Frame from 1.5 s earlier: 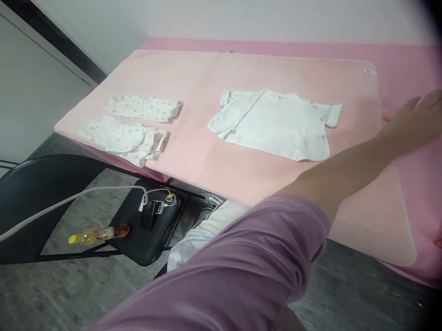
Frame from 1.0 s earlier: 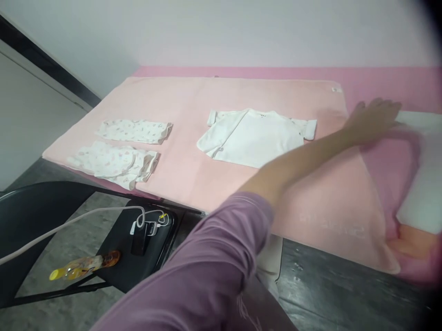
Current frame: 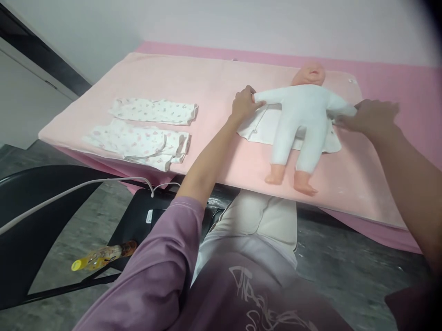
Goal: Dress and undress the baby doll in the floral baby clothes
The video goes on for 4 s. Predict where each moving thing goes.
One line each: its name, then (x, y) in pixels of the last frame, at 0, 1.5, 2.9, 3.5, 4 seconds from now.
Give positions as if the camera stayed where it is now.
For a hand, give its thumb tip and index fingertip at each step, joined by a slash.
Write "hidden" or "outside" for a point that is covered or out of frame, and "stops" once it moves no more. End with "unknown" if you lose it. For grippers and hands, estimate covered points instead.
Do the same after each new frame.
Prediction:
baby doll with white cloth body: (304, 112) (300, 118) (300, 119) (300, 113) (292, 105)
white floral baby shirt: (266, 127) (267, 123) (266, 127) (265, 128) (304, 135)
left hand: (271, 99)/(258, 93) (268, 105)/(263, 100) (252, 92)/(252, 95) (264, 96)/(259, 91) (260, 92)/(259, 91)
right hand: (330, 116)/(348, 108) (280, 95)/(283, 85) (272, 103)/(283, 101) (320, 104)/(320, 92) (320, 96)/(324, 87)

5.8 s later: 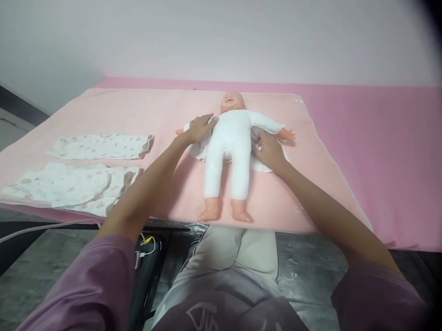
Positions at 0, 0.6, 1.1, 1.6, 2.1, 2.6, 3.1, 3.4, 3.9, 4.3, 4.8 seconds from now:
white floral baby shirt: (252, 152) (259, 154) (260, 149) (261, 145) (258, 138) (259, 138) (260, 140) (261, 131) (231, 134) stops
left hand: (216, 117)/(215, 115) (271, 121)/(271, 114) (263, 124)/(254, 122) (252, 118)/(262, 116) (196, 129)/(198, 121) (201, 136)/(199, 129) (197, 146)/(189, 148) (195, 118)/(196, 123) (205, 145)/(210, 141) (223, 109)/(223, 109) (227, 115)/(229, 105)
right hand: (251, 145)/(255, 143) (254, 138)/(258, 131) (276, 124)/(278, 129) (263, 125)/(267, 132) (276, 135)/(276, 129) (275, 132)/(276, 128) (267, 152)/(277, 154) (282, 117)/(280, 127) (252, 143)/(248, 139) (250, 105)/(248, 102) (244, 123)/(240, 114)

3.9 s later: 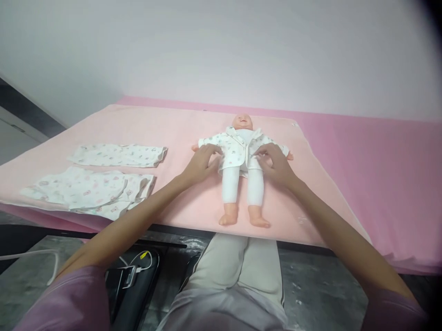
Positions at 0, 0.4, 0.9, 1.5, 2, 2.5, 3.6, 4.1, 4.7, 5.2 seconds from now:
white floral baby shirt: (241, 150) (243, 151) (241, 151) (243, 146) (241, 150) (242, 151) (263, 156) (264, 162) (267, 160) (274, 158)
left hand: (219, 158)/(223, 154) (232, 129)/(232, 128) (237, 134)/(238, 126) (232, 169)/(232, 151) (219, 173)/(216, 167) (222, 176)/(220, 172) (204, 145)/(202, 142) (223, 128)/(221, 134) (228, 132)/(223, 141) (225, 132)/(217, 140)
right hand: (260, 158)/(255, 154) (256, 127)/(254, 124) (252, 141)/(249, 134) (251, 166)/(243, 150) (263, 166)/(259, 158) (263, 173)/(265, 171) (283, 157)/(286, 153) (257, 131)/(257, 141) (257, 136)/(262, 147) (266, 137)/(274, 146)

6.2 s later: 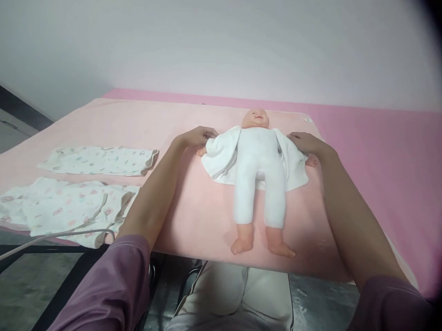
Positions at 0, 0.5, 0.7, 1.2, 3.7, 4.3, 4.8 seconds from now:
white floral baby shirt: (289, 163) (289, 163) (289, 163) (221, 179) stops
white baby pants with teal print: (99, 161) (99, 161) (99, 161) (99, 161) outside outside (269, 175)
left hand: (214, 146)/(219, 141) (204, 143)/(210, 140) (201, 147)/(206, 141) (217, 188)/(225, 167) outside outside unknown
right hand: (286, 140)/(288, 146) (284, 142)/(285, 145) (288, 141)/(287, 145) (275, 237)/(261, 220) outside/(238, 321) outside outside/(333, 289)

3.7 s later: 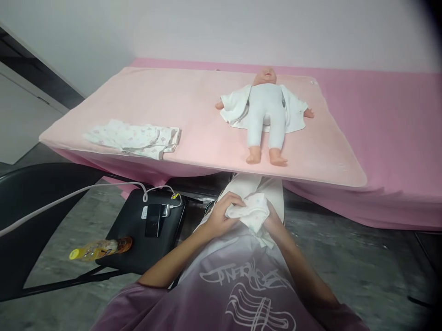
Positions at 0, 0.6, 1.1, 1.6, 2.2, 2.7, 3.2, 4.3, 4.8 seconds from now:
white baby pants with teal print: (253, 216) (260, 218) (270, 109) (304, 94) (298, 73) (294, 84) (285, 72) (273, 87) (297, 57)
left hand: (244, 215)/(243, 206) (258, 214)/(266, 205) (298, 14)/(315, 13) outside outside/(278, 12) (295, 19)/(282, 35) outside/(272, 31) (275, 11)/(274, 26) (283, 26)/(279, 34)
right hand: (246, 208)/(245, 198) (262, 226)/(264, 208) (277, 119)/(284, 89) outside outside (319, 8)/(293, 38) outside/(302, 24) (279, 69)/(275, 70) (297, 46)/(290, 38)

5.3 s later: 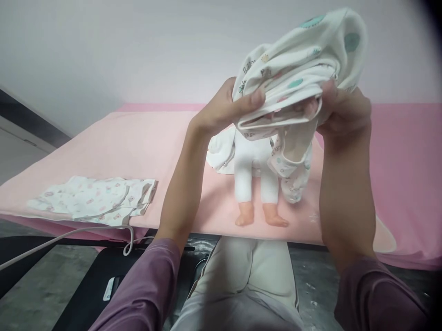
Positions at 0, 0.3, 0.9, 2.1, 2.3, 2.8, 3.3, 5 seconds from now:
white baby pants with teal print: (294, 92) (280, 104) (256, 222) (269, 201) (270, 201) (268, 195) (265, 190) (264, 190)
left hand: (267, 91)/(271, 104) (263, 118)/(261, 100) (238, 222)/(237, 216) (273, 187)/(265, 180) (275, 184)/(269, 180) (267, 173)/(268, 171) (266, 167)/(267, 164) (263, 173)/(269, 165)

